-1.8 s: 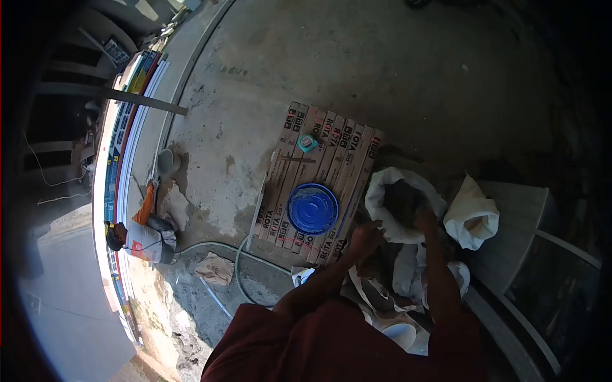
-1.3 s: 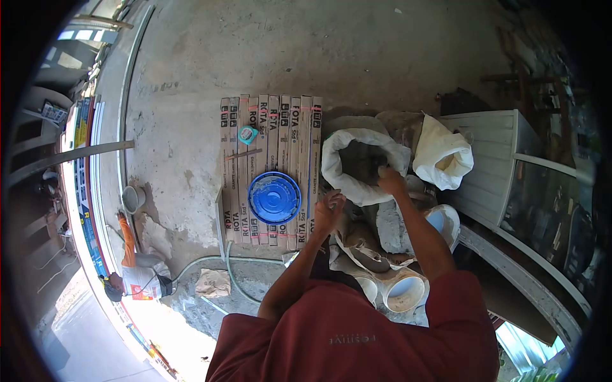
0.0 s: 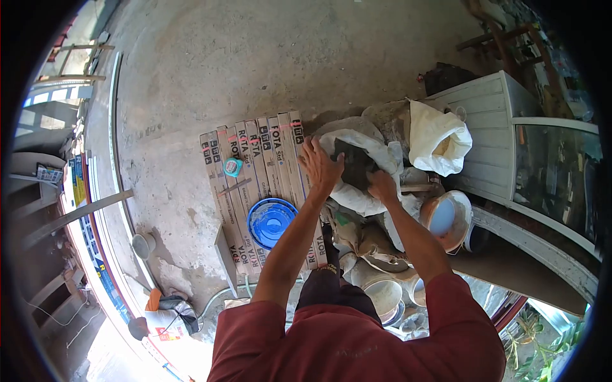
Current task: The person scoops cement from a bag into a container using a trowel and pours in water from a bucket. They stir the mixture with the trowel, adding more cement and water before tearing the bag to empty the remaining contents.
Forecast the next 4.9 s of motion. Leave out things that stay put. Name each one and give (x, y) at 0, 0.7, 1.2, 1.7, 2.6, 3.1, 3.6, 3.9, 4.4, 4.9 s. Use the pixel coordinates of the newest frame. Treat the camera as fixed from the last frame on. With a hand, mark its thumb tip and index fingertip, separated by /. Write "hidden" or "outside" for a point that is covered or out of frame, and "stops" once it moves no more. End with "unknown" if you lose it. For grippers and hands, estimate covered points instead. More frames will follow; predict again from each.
metal trowel with wooden handle: (369, 174) (353, 172) (353, 171) (360, 175) (375, 191) (432, 221) (454, 244) (449, 243) (445, 238) (445, 238)
left hand: (338, 154)/(317, 133) (328, 183)/(313, 155) (333, 182)/(307, 174) (312, 211)/(295, 199) (282, 307)/(277, 294) (276, 318)/(273, 304) (275, 322)/(272, 310) (274, 322)/(270, 314) (284, 327)/(277, 320) (291, 325)/(286, 320)
right hand: (371, 183)/(372, 177) (357, 181)/(358, 170) (360, 184)/(360, 171) (379, 194)/(375, 181) (395, 216)/(389, 200) (439, 249)/(438, 240) (450, 263)/(450, 260) (442, 253)/(442, 254) stops

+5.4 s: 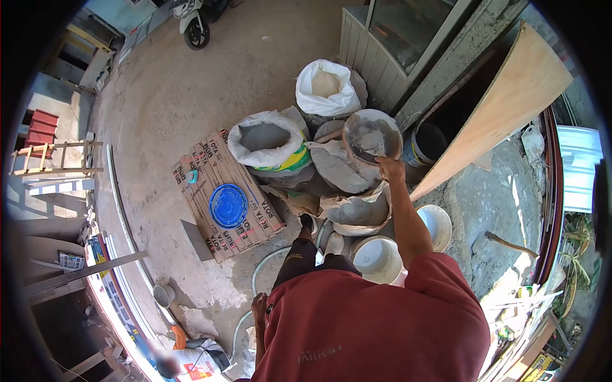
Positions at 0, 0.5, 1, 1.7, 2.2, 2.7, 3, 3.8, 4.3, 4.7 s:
metal trowel with wooden handle: (374, 147) (377, 154) (334, 135) (276, 136) (276, 142) (274, 145) (269, 147) (271, 146) (261, 142) (260, 139)
left hand: (266, 294)/(264, 289) (269, 298)/(266, 296) (261, 287)/(262, 289) (259, 171)/(255, 166) (270, 165)/(271, 157) (264, 164)/(264, 160) (231, 152)/(224, 151) (232, 152)/(223, 154) (238, 215)/(233, 216) (230, 263)/(229, 265)
right hand: (376, 156)/(379, 160) (382, 152)/(380, 159) (354, 142)/(354, 151) (286, 140)/(287, 138) (282, 146)/(289, 144) (276, 148)/(279, 149) (270, 152)/(274, 153) (272, 151)/(274, 145) (270, 148)/(269, 142) (273, 146)/(273, 140)

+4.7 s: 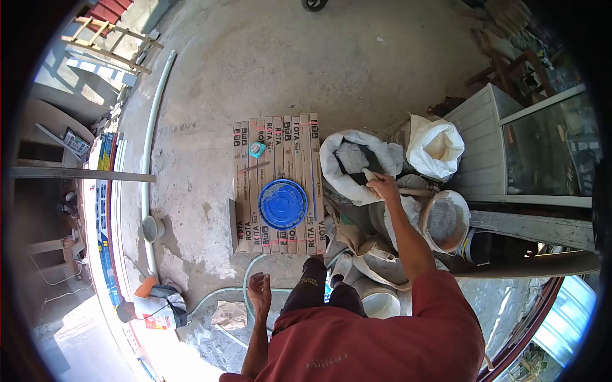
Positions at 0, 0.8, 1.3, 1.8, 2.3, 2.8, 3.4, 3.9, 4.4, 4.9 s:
metal trowel with wooden handle: (358, 163) (369, 171) (412, 188) (455, 228) (449, 236) (445, 233) (443, 231) (445, 234) stops
left hand: (267, 274)/(263, 273) (265, 305)/(266, 307) (267, 306)/(269, 306) (271, 308)/(269, 307) (268, 312)/(265, 307) (272, 310)/(268, 305) (276, 313)/(272, 310) (278, 310)/(274, 307) stops
right hand: (369, 180)/(369, 172) (382, 193)/(380, 186) (419, 211)/(417, 205) (451, 249)/(451, 247) (444, 245)/(443, 248) (443, 243)/(441, 247) (439, 241)/(437, 245) (439, 241)/(438, 245) stops

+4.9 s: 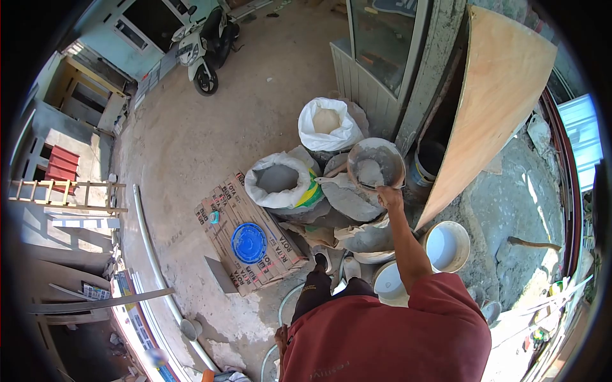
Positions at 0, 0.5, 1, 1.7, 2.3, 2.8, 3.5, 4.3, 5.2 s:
metal trowel with wooden handle: (373, 177) (373, 178) (373, 175) (381, 177) (398, 198) (391, 244) (391, 239) (385, 239) (383, 240)
left hand: (288, 324)/(286, 324) (288, 325)/(287, 327) (289, 328)/(288, 325) (294, 324)/(293, 326) (282, 310)/(280, 310) (280, 266)/(277, 260) (287, 258)/(278, 239) stops
right hand: (377, 185)/(377, 190) (378, 184)/(379, 191) (376, 183)/(376, 190) (393, 183)/(386, 186) (408, 204)/(399, 207) (399, 258)/(400, 263) (393, 234)/(395, 234) (392, 238)/(392, 234) (389, 232)/(389, 226)

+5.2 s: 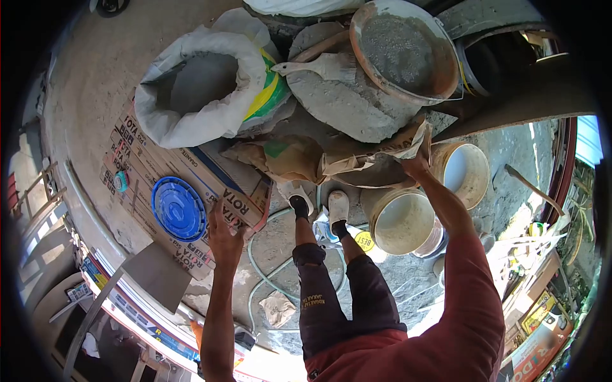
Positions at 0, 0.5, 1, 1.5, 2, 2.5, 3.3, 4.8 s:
metal trowel with wooden handle: (391, 165) (372, 163) (374, 165) (383, 167) (398, 175) (405, 182) (466, 140) (422, 49)
left hand: (242, 225)/(221, 196) (244, 226)/(223, 198) (244, 226)/(223, 197) (244, 226)/(223, 198) (243, 226)/(223, 198) (244, 227)/(220, 199) (274, 322)/(256, 318) (215, 288)/(212, 279)
right hand: (402, 153)/(400, 144) (385, 165)/(380, 154) (397, 171)/(393, 156) (408, 176)/(406, 162) (425, 192)/(421, 176) (431, 202)/(429, 186) (499, 184)/(498, 165) (436, 71)/(444, 91)

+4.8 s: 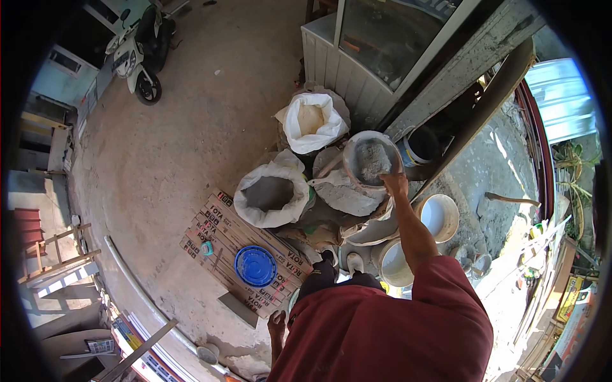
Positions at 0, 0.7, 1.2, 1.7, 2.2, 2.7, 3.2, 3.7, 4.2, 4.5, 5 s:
metal trowel with wooden handle: (375, 164) (378, 168) (378, 169) (381, 170) (409, 200) (416, 242) (383, 223) (376, 227) (372, 229) stops
left hand: (284, 310)/(279, 309) (280, 302)/(275, 300) (278, 301)/(274, 298) (283, 302)/(280, 300) (301, 315)/(299, 312) (324, 322)/(320, 319) (354, 306)/(332, 295) unknown
right hand: (383, 173)/(388, 181) (385, 177)/(392, 179) (382, 177)/(385, 183) (386, 172)/(385, 184) (413, 192)/(407, 202) (425, 244)/(424, 250) (392, 229)/(394, 227) (382, 230)/(383, 223) (374, 231)/(375, 224) (375, 234)/(376, 228) (382, 232)/(381, 225)

